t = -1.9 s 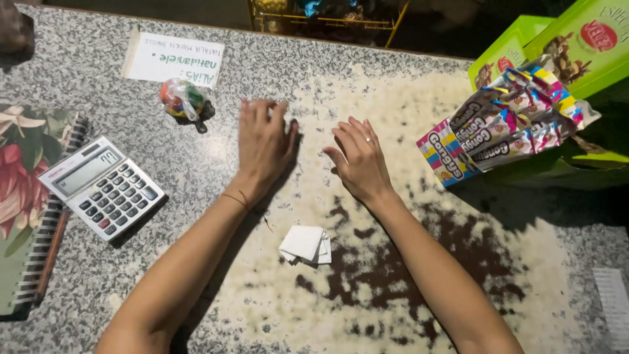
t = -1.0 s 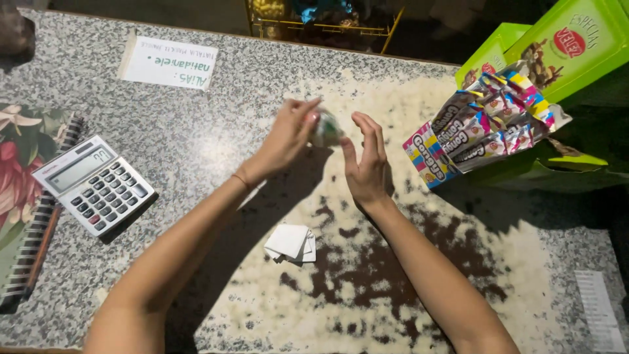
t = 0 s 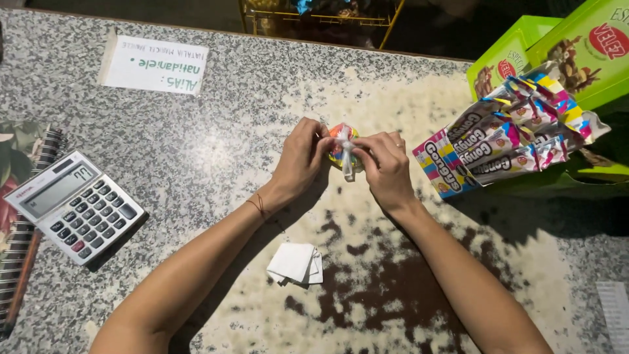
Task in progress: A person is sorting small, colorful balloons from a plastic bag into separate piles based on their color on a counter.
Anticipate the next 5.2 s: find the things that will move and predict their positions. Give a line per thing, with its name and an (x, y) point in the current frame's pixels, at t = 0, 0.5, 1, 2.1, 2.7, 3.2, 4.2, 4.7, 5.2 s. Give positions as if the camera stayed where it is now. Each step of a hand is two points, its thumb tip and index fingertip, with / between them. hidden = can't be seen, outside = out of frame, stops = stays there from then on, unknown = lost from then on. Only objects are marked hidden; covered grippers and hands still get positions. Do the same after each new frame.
clear plastic bag: (344, 148) (344, 147) (342, 147) (347, 131) (358, 141) (345, 145) (354, 150) (355, 157) (355, 158)
left hand: (332, 138)/(326, 140) (341, 148)/(335, 127) (329, 138)/(325, 138) (337, 153)/(332, 139) (344, 153)/(352, 149) (325, 131)/(329, 121) (335, 160)/(347, 149) (334, 155)/(345, 144) (334, 157)/(347, 141)
right hand: (352, 149)/(353, 142) (363, 145)/(360, 144) (356, 149)/(359, 147) (351, 158)/(354, 152) (360, 150)/(368, 152) (371, 151)/(366, 137) (356, 170)/(353, 155) (371, 164)/(361, 147) (367, 167)/(359, 159)

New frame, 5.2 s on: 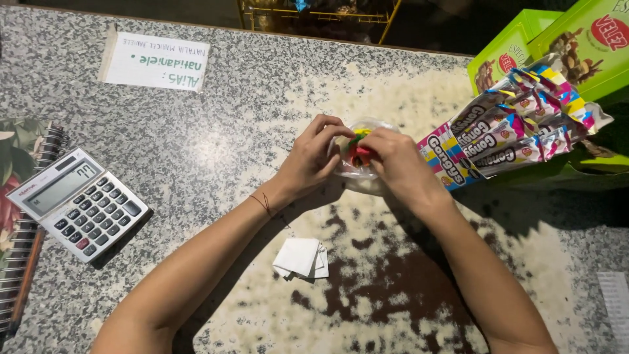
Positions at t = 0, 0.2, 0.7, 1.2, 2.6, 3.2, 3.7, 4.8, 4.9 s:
clear plastic bag: (360, 151) (362, 151) (368, 144) (368, 144) (362, 139) (362, 151) (362, 136) (362, 141) (361, 141)
bunch of red, orange and green balloons: (361, 153) (362, 144) (342, 167) (308, 198) (308, 198) (308, 198) (308, 198) hidden hidden
bunch of yellow, blue and orange balloons: hidden hidden hidden (363, 140) (353, 160) (374, 123) (313, 202) (319, 210) (319, 210)
small bunch of mostly yellow balloons: hidden hidden hidden hidden hidden hidden (356, 122) (361, 144) (361, 147)
left hand: (338, 152)/(351, 136) (337, 148)/(349, 131) (292, 105)/(306, 96) (313, 111)/(316, 103) (332, 146)/(350, 134) (332, 148)/(348, 129) (331, 141)/(345, 122) (339, 157)/(362, 137) (341, 158)/(364, 137)
right hand: (370, 161)/(362, 154) (381, 152)/(370, 144) (356, 172)/(341, 163) (335, 195)/(319, 183) (358, 167)/(347, 156) (381, 127)/(386, 109) (330, 198)/(317, 184) (370, 161)/(367, 140) (369, 150)/(367, 138)

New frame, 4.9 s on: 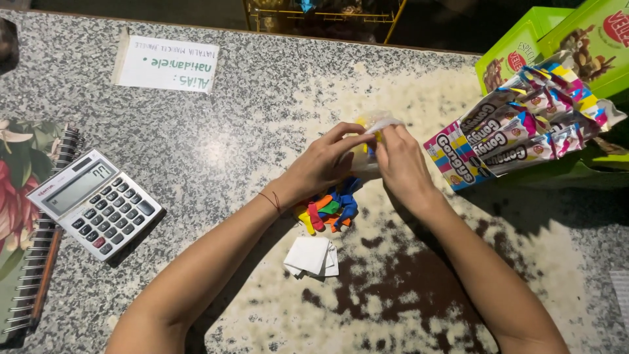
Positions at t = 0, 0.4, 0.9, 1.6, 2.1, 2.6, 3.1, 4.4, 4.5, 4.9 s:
clear plastic bag: (371, 140) (375, 140) (373, 131) (368, 134) (370, 138) (375, 134) (395, 121) stops
small bunch of mostly yellow balloons: (370, 146) (372, 149) (345, 173) (336, 182) (336, 182) hidden hidden hidden hidden hidden
left hand: (351, 156)/(374, 136) (349, 157)/(372, 137) (343, 145)/(360, 122) (342, 144)/(359, 118) (343, 145)/(361, 120) (344, 139)/(357, 115) (331, 122)/(343, 117) (312, 146)/(317, 139) (312, 146)/(316, 138) (318, 152)/(314, 125)
right hand: (378, 148)/(375, 137) (382, 156)/(377, 152) (360, 173)/(353, 163) (397, 159)/(384, 142) (391, 142)/(383, 138) (338, 182)/(332, 177) (387, 154)/(384, 143) (322, 176)/(322, 170) (326, 172)/(325, 165) (310, 143)/(307, 136)

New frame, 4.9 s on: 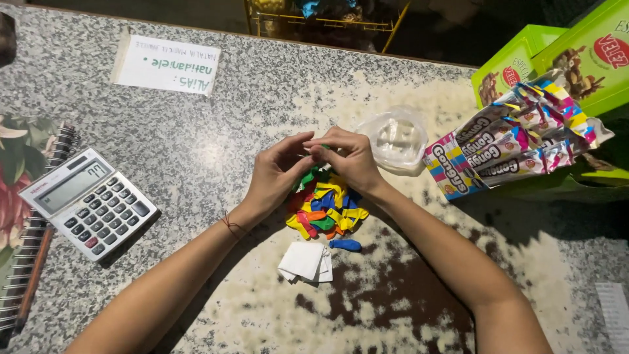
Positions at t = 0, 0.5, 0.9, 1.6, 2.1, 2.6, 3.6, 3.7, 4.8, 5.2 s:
green balloon: (322, 148) (315, 154) (316, 141) (309, 151) (310, 151) (317, 148) (317, 126) (316, 122) (289, 113) (289, 113)
left hand: (317, 159)/(314, 132) (322, 157)/(323, 139) (307, 148)/(310, 151) (312, 156)/(311, 149) (313, 157)/(306, 140) (315, 157)/(311, 163) (314, 150)/(308, 160) (310, 148)/(301, 172) (290, 137)/(289, 179) (291, 137)/(292, 177)
right hand: (309, 150)/(306, 143) (314, 149)/(314, 139) (326, 133)/(326, 124) (314, 148)/(309, 127) (312, 150)/(310, 144) (323, 137)/(321, 136) (325, 129)/(328, 115) (315, 123)/(310, 111) (318, 167)/(307, 162) (318, 164)/(314, 163)

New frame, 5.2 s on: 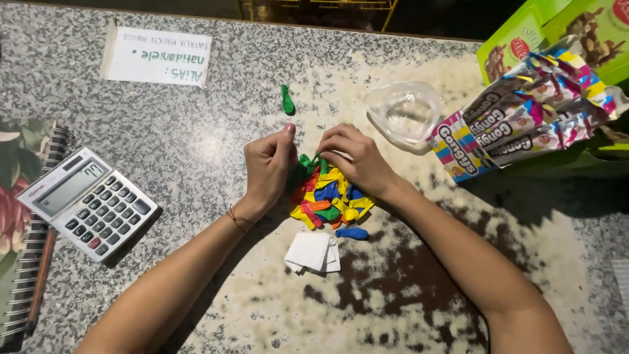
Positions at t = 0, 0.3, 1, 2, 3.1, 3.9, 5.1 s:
green balloon: (323, 165) (329, 133) (324, 136) (321, 141) (318, 141) (336, 142) (299, 109)
left hand: (291, 125)/(294, 166) (311, 137)/(312, 127) (322, 147)/(323, 149) (325, 152)/(325, 154) (325, 155)/(318, 160) (328, 165)/(321, 168) (289, 123)/(300, 148)
right hand: (320, 152)/(316, 151) (334, 134)/(331, 137) (325, 143)/(322, 143) (326, 141)/(321, 143) (318, 154)/(316, 141) (351, 116)/(345, 118) (299, 101)/(300, 94)

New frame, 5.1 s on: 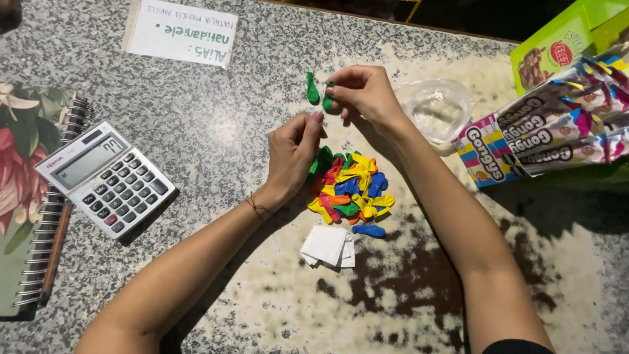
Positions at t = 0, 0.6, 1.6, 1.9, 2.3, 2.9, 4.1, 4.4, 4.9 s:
yellow balloon: hidden hidden (366, 145) (354, 150) (360, 147) (357, 147) (412, 126) (364, 145) (387, 107)
left hand: (318, 113)/(325, 140) (308, 111)/(317, 118) (317, 119)/(330, 133) (366, 172)/(349, 161) (356, 160)/(349, 167) (358, 159)/(348, 166) (362, 172)/(355, 171) (354, 163)/(351, 164) (350, 146)/(353, 147)
right hand: (326, 91)/(328, 83) (320, 81)/(322, 71) (367, 151)/(366, 148) (352, 150)/(355, 146) (358, 142)/(361, 141) (354, 148)/(351, 141) (464, 84)/(464, 85) (361, 144)/(362, 142) (390, 100)/(396, 87)

